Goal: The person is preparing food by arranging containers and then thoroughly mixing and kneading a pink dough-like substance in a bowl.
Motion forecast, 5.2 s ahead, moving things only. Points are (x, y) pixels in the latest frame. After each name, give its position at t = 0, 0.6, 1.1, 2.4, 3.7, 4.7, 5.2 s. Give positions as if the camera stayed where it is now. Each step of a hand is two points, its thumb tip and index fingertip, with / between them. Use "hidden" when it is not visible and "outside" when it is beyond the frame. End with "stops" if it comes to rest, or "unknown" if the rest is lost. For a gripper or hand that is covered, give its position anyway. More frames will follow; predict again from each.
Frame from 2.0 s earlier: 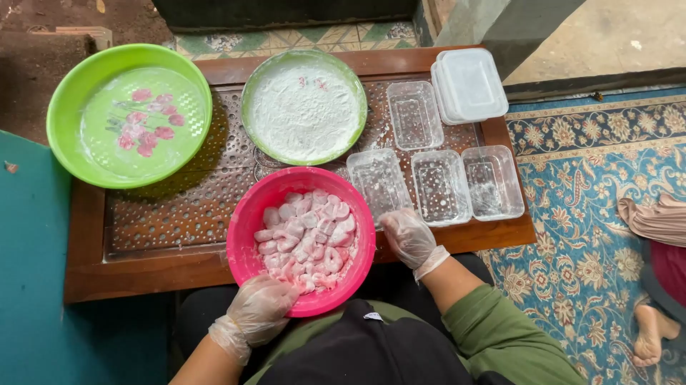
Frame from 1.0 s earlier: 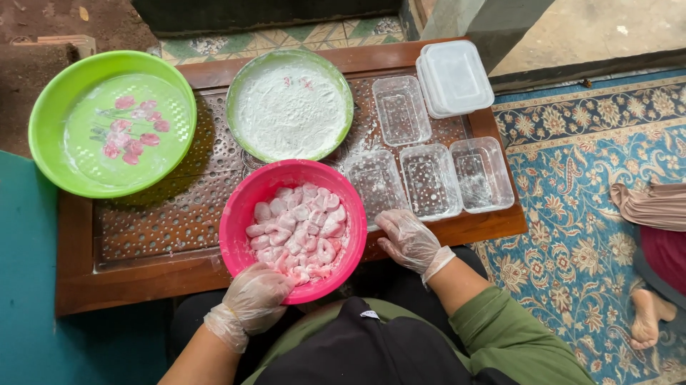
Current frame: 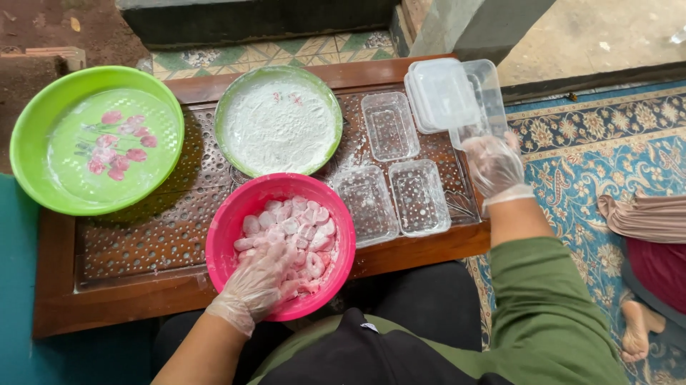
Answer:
pink plastic mixing bowl: (281, 246) (279, 248) (280, 248) (279, 246) (310, 240) stops
pink dough: (287, 244) (285, 248) (286, 250) (281, 249) (308, 245) (307, 241) (287, 251)
clear plastic container: (476, 104) (449, 94) stops
clear plastic container: (419, 197) (419, 197) (442, 194) (437, 203) stops
clear plastic container: (366, 205) (366, 205) (366, 205) (380, 205) (377, 213) stops
left hand: (299, 289)/(296, 251) (267, 297)/(264, 266) (269, 295)/(266, 266) (243, 290)/(236, 257) (306, 321)/(297, 290) (301, 326)/(298, 288) (299, 321)/(292, 290)
right hand: (468, 151)/(468, 148) (442, 177)/(460, 170) (468, 204)/(472, 210) (385, 251)/(379, 242) (302, 223)/(300, 223) (277, 244)/(280, 237) (258, 265)/(256, 221)

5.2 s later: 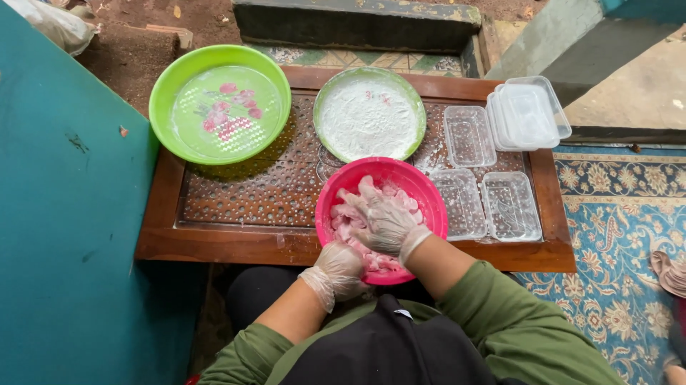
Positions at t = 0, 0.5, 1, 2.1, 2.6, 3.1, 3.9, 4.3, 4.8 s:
left hand: (366, 294)/(361, 266) (369, 287)/(354, 269) (370, 291)/(359, 271) (378, 274)/(356, 276) (366, 291)/(352, 276) (375, 268)/(355, 270) (376, 272)/(355, 271) (364, 288)/(351, 271) (366, 290)/(354, 273)
right hand: (346, 232)/(346, 194) (359, 209)/(363, 195) (362, 219)/(367, 190) (338, 216)/(345, 188) (333, 230)/(336, 210) (333, 216)/(347, 223) (365, 216)/(368, 216) (368, 224)/(363, 190) (354, 232)/(348, 211)

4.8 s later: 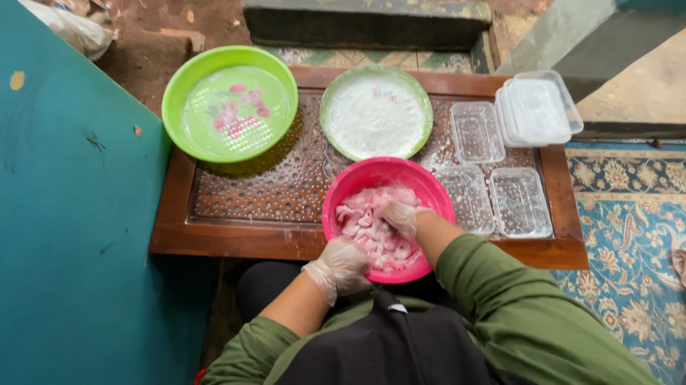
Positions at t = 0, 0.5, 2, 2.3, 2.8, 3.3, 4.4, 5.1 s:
left hand: (374, 287)/(361, 270) (372, 281)/(362, 265) (375, 285)/(361, 267) (375, 287)/(360, 269) (376, 283)/(360, 266) (376, 295)/(368, 276) (347, 229)/(337, 212) (345, 216)/(339, 206)
right hand: (361, 229)/(356, 209) (371, 227)/(365, 223) (379, 255)/(375, 228) (380, 232)/(381, 227) (410, 213)/(402, 214) (388, 238)/(385, 243) (342, 235)/(341, 223) (371, 260)/(348, 228)

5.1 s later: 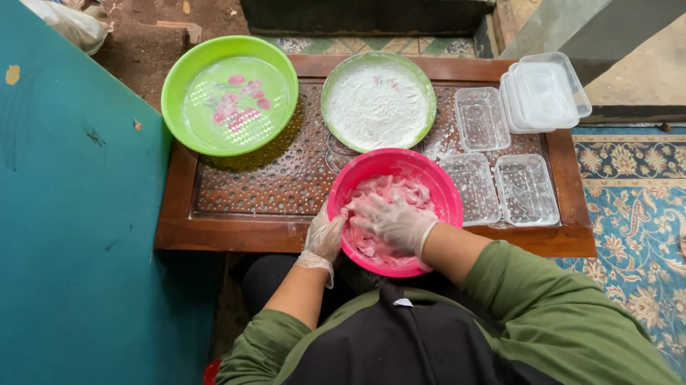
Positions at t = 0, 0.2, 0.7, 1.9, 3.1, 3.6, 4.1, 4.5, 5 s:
left hand: (350, 206)/(343, 196) (347, 213)/(344, 205) (349, 213)/(344, 210) (348, 211)/(343, 204) (350, 214)/(346, 208) (379, 256)/(379, 230) (375, 262)/(378, 257) (351, 259)/(361, 241) (348, 228)/(320, 191)
right hand: (377, 250)/(353, 218) (357, 239)/(346, 218) (352, 217)/(348, 215) (353, 200)/(362, 195) (364, 209)/(361, 188) (377, 233)/(368, 198) (374, 200)/(359, 191) (392, 204)/(391, 167) (353, 217)/(353, 204)

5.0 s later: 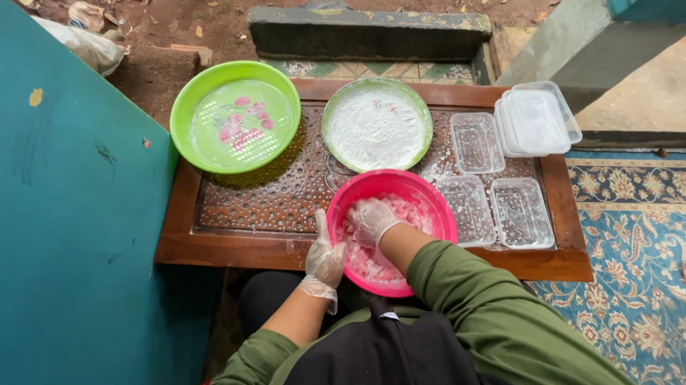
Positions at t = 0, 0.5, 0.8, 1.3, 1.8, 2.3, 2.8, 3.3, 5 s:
pink dough: (386, 235) (389, 246) (381, 239) (380, 250) (383, 239) (388, 226) (384, 235) stops
left hand: (347, 244)/(320, 208) (344, 218)/(346, 186) (345, 210)/(332, 193) (352, 232)/(339, 221) (351, 215)/(344, 197) (355, 222)/(345, 191) (345, 231)/(335, 197) (344, 218)/(334, 196) (350, 217)/(346, 197)
right hand: (352, 233)/(352, 220) (375, 217)/(373, 194) (370, 235)/(362, 198) (367, 221)/(369, 219) (384, 247)/(367, 204) (356, 236)/(353, 237) (374, 229)/(368, 206) (353, 235)/(345, 215) (343, 229)/(359, 230)

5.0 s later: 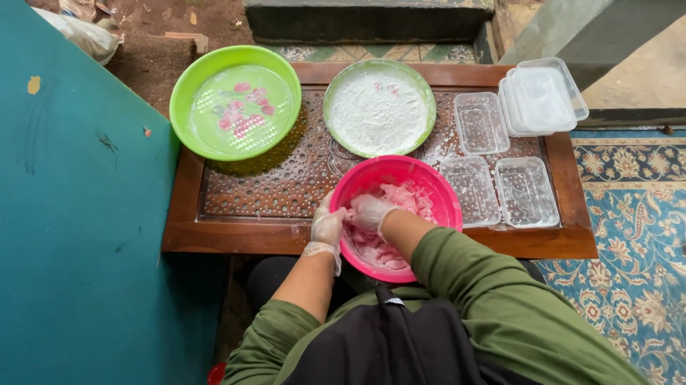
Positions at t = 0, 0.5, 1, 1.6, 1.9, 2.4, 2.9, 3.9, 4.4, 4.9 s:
left hand: (353, 205)/(348, 186) (349, 213)/(340, 183) (349, 212)/(344, 182) (342, 212)/(336, 182) (351, 212)/(342, 185) (349, 206)/(342, 182) (344, 200)/(335, 183) (354, 215)/(339, 197) (349, 213)/(336, 200) (348, 215)/(337, 203)
right hand: (345, 218)/(361, 219) (363, 251)/(350, 225) (355, 204)/(353, 199) (377, 240)/(357, 234) (348, 229)/(348, 222) (382, 214)/(376, 175) (353, 218)/(349, 213) (354, 198)/(363, 189) (372, 220)/(378, 220) (353, 235)/(351, 220)

